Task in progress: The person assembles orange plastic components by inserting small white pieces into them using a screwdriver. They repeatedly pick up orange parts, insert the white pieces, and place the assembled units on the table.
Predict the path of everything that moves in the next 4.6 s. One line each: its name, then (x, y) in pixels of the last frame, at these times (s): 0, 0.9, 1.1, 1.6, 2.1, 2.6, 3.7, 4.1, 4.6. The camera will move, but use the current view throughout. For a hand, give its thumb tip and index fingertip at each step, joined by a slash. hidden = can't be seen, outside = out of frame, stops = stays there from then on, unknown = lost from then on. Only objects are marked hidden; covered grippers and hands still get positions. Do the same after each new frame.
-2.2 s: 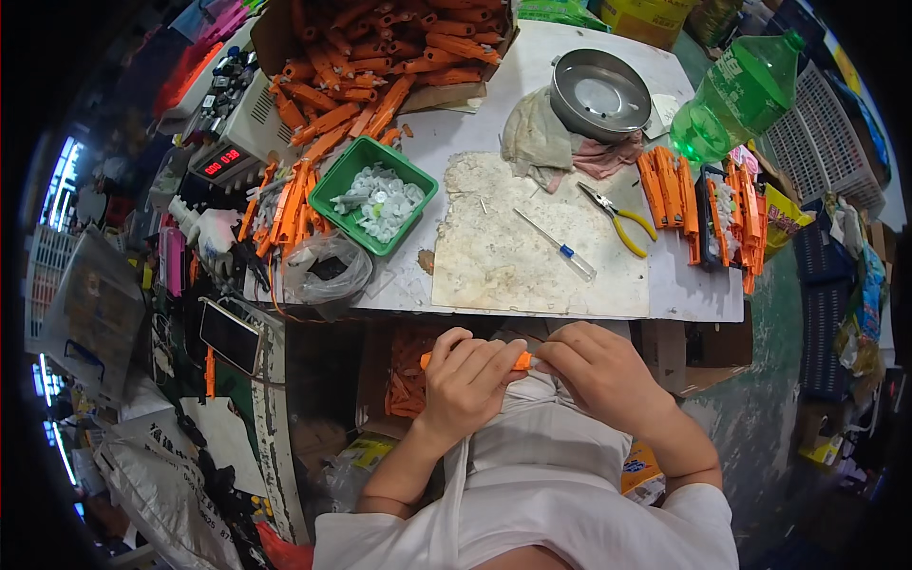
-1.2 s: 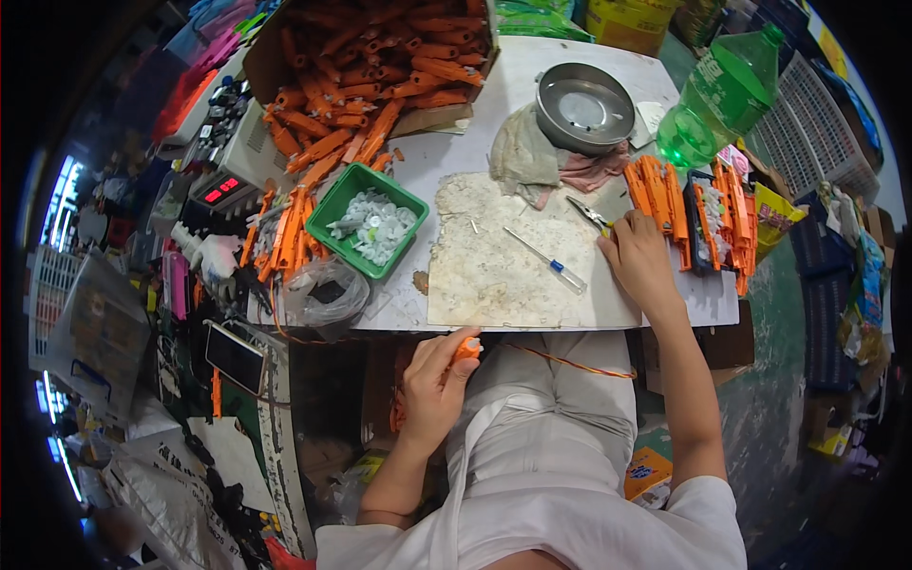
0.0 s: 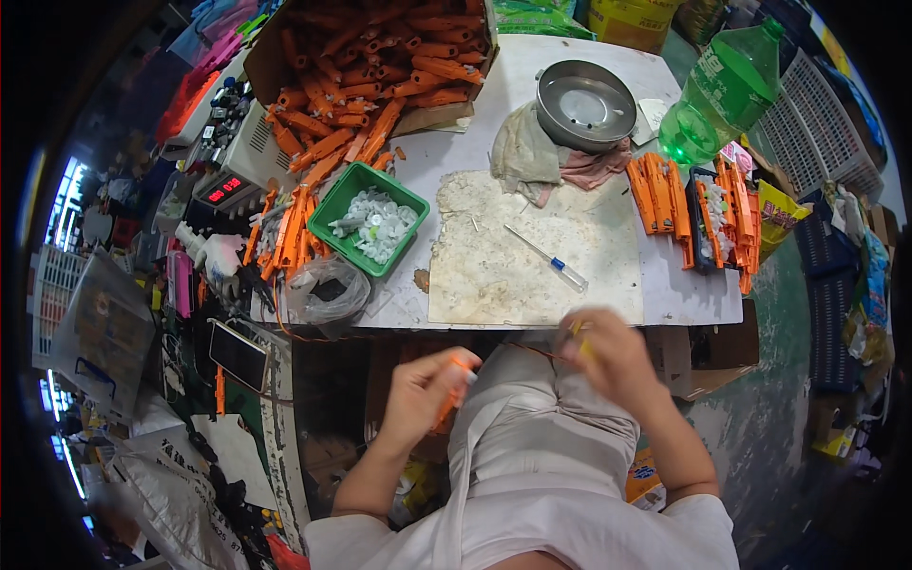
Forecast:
orange plastic motor unit: (452, 392) (525, 357) (514, 357) (536, 309) (554, 257) (602, 170) (603, 171) (606, 161) (574, 191)
yellow-handled pliers: (580, 336) (607, 240) stops
orange power lead with plug: (539, 352) (592, 366) (601, 366) (576, 371) (584, 320) (611, 328) (611, 327) (619, 327) (520, 363)
left hand: (462, 365)/(477, 363) (514, 364)/(511, 299) (516, 360)/(508, 295) (560, 324)/(510, 249) (543, 277)/(487, 216) (502, 253)/(478, 217) (505, 253)/(502, 233) (514, 250)/(514, 231) (440, 200)/(437, 182)
right hand: (561, 354)/(576, 344) (642, 347)/(639, 344) (666, 346)/(660, 338) (537, 382)/(572, 351) (561, 302)/(580, 296) (595, 202)/(611, 218) (594, 204)/(606, 215) (593, 204)/(602, 206) (510, 391)/(527, 367)

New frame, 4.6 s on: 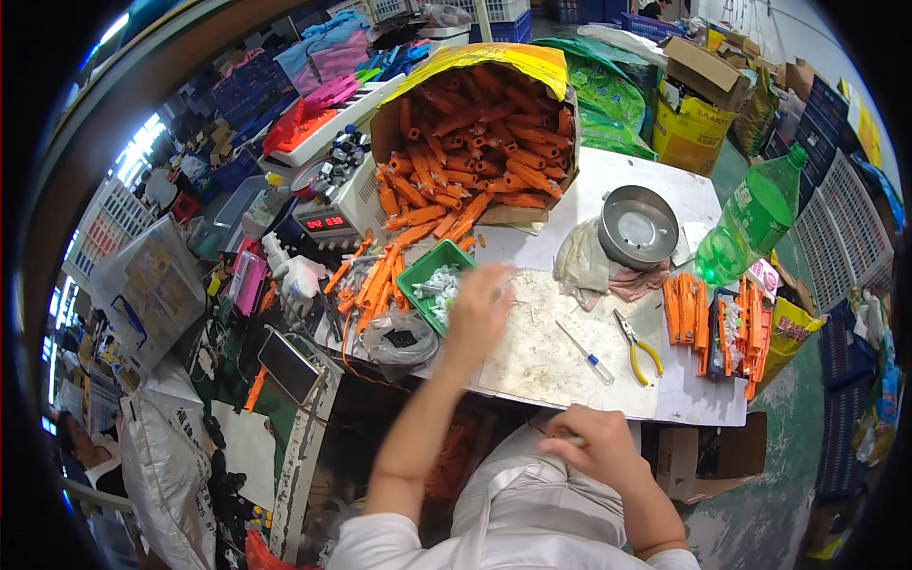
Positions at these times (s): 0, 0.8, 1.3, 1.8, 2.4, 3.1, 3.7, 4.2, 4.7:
orange plastic motor unit: (617, 300) (538, 356) (556, 384) (557, 373) (566, 379) (562, 381) (566, 383) (541, 381) (534, 387)
orange power lead with plug: (549, 430) hidden hidden hidden hidden hidden hidden (598, 471) (588, 430)
left hand: (510, 288)/(511, 273) (519, 352)/(519, 330) (558, 373)/(559, 350) (583, 396)/(568, 356) (578, 399)/(575, 368) (576, 399)/(573, 371) (569, 399)/(561, 370) (545, 391)/(542, 362) (535, 388)/(535, 361)
right hand: (536, 450)/(554, 434) (565, 393)/(600, 375) (563, 405)/(589, 398) (565, 415)/(584, 407) (560, 425)/(579, 423) (555, 426)/(576, 425) (559, 427)/(578, 427) (638, 442)/(646, 434) (614, 394)/(623, 390)

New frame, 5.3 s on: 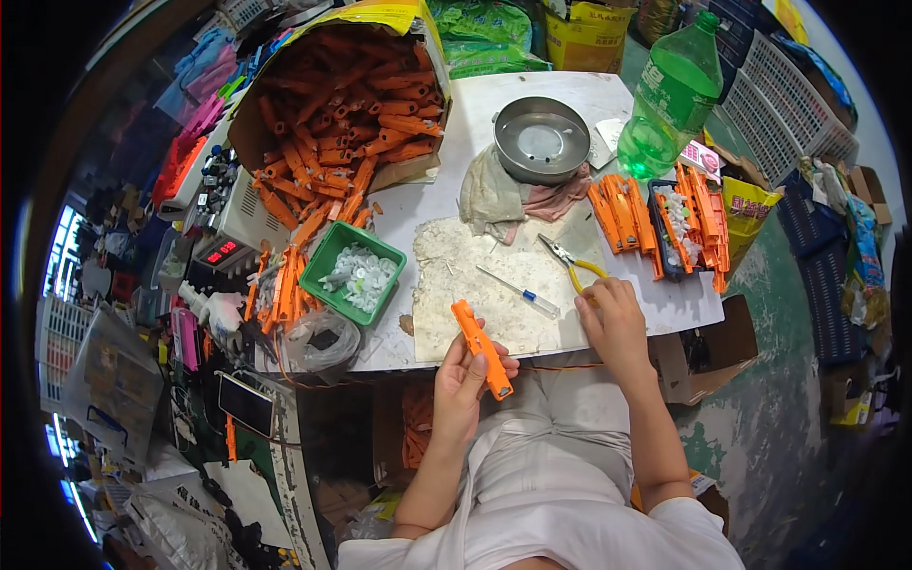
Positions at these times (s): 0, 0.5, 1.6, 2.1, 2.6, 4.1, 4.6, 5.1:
orange plastic motor unit: (483, 349) (481, 354) (504, 376) (507, 369) (509, 372) (497, 355) (466, 343) (479, 343)
clear-handled screwdriver: (523, 292) (525, 302) (560, 348) (568, 370) (570, 372) (542, 301) (529, 346) (541, 349)
left hand: (484, 352)/(480, 321) (480, 352)/(477, 320) (510, 394)/(508, 349) (513, 385)/(504, 337) (515, 392)/(509, 344) (504, 377)/(483, 333) (479, 355)/(462, 318) (481, 349)/(477, 314)
right hand: (579, 304)/(587, 297) (539, 311)/(544, 309) (564, 360)/(560, 354) (568, 373)/(562, 384) (570, 384)/(567, 379) (531, 310)/(526, 306) (544, 360)/(535, 339) (555, 363)/(546, 342)

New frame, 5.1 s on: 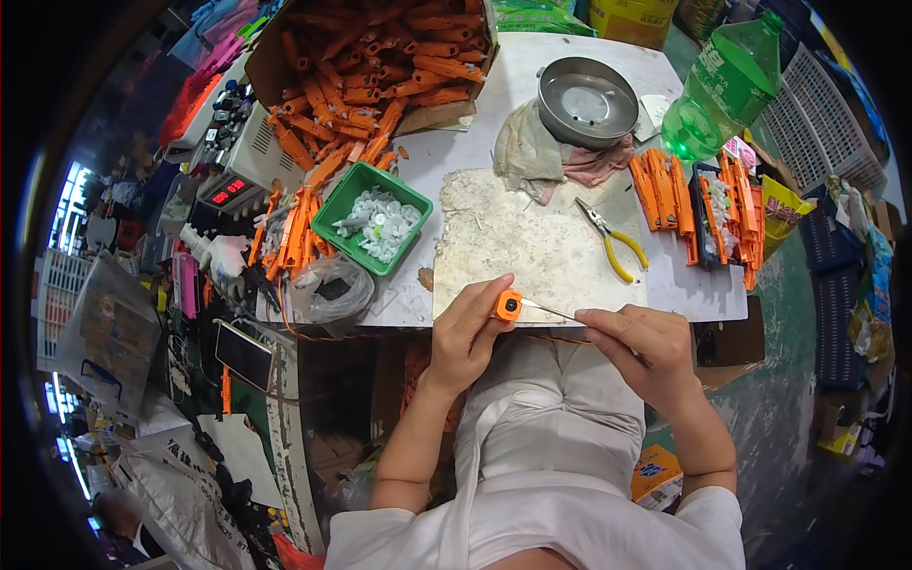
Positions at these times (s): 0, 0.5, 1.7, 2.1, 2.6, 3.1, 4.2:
orange plastic motor unit: (507, 306) (522, 306) (537, 303) (524, 274) (529, 298) (536, 307) (540, 302)
clear-handled screwdriver: (581, 322) (589, 327) (599, 339) (613, 316) (592, 317) (592, 330) (596, 348)
left hand: (507, 314)/(508, 274) (511, 316)/(526, 280) (515, 312)/(541, 277) (528, 301)/(524, 253) (540, 313)/(535, 266) (549, 317)/(538, 271) (554, 308)/(541, 273)
right hand: (589, 338)/(584, 314) (596, 335)/(588, 320) (606, 345)/(596, 327) (619, 332)/(608, 307) (605, 322)/(586, 317) (610, 352)/(591, 320) (612, 366)/(591, 340)

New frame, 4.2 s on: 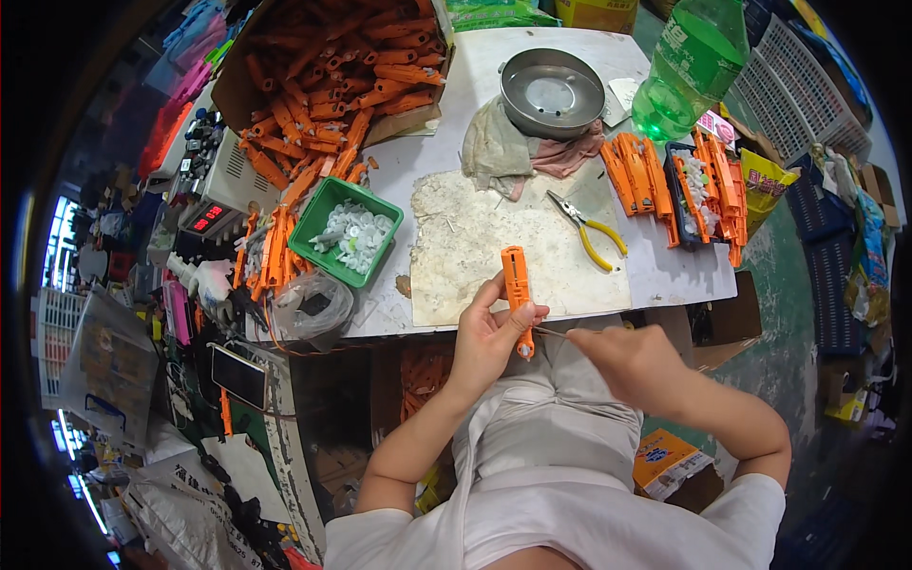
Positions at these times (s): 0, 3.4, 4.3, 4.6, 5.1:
orange plastic motor unit: (519, 299) (505, 295) (511, 304) (507, 301) (535, 285)
clear-handled screwdriver: (580, 341) (585, 256) stops
left hand: (532, 304)/(518, 270) outside (485, 309)/(487, 293) (483, 301)/(484, 287) (533, 309)/(535, 292)
right hand: (597, 358)/(573, 334) (523, 307)/(522, 279) (520, 315)/(518, 285) (516, 314)/(515, 283) (542, 328)/(551, 301)

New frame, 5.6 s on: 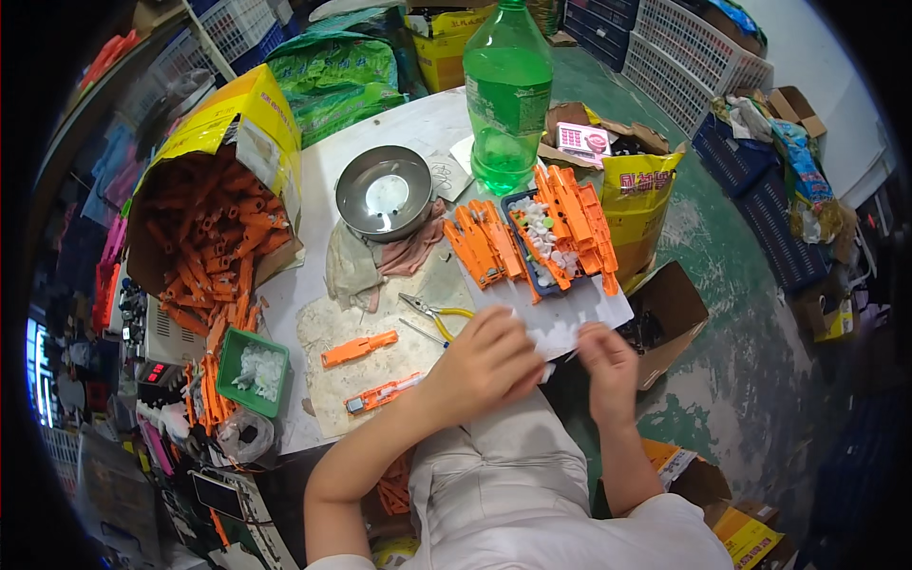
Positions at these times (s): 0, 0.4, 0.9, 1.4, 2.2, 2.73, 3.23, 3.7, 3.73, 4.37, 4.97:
thin metal pin: (571, 355) hidden hidden hidden hidden hidden hidden hidden hidden hidden (381, 428)
left hand: (535, 362)/(537, 353) (549, 262)/(540, 251) (237, 405)/(229, 400) (275, 379)/(263, 370) (283, 374)/(265, 359) (258, 369)/(253, 357) (256, 375)/(263, 370) (285, 365)/(277, 361) (284, 365)/(276, 360) (282, 369)/(275, 367) (362, 428)/(373, 420)
right hand: (580, 346)/(579, 346) (611, 349)/(607, 349) (542, 348)/(539, 353) (479, 396)/(486, 402) (469, 394)/(480, 399) (463, 399)/(474, 402) (467, 401)/(478, 404) stops

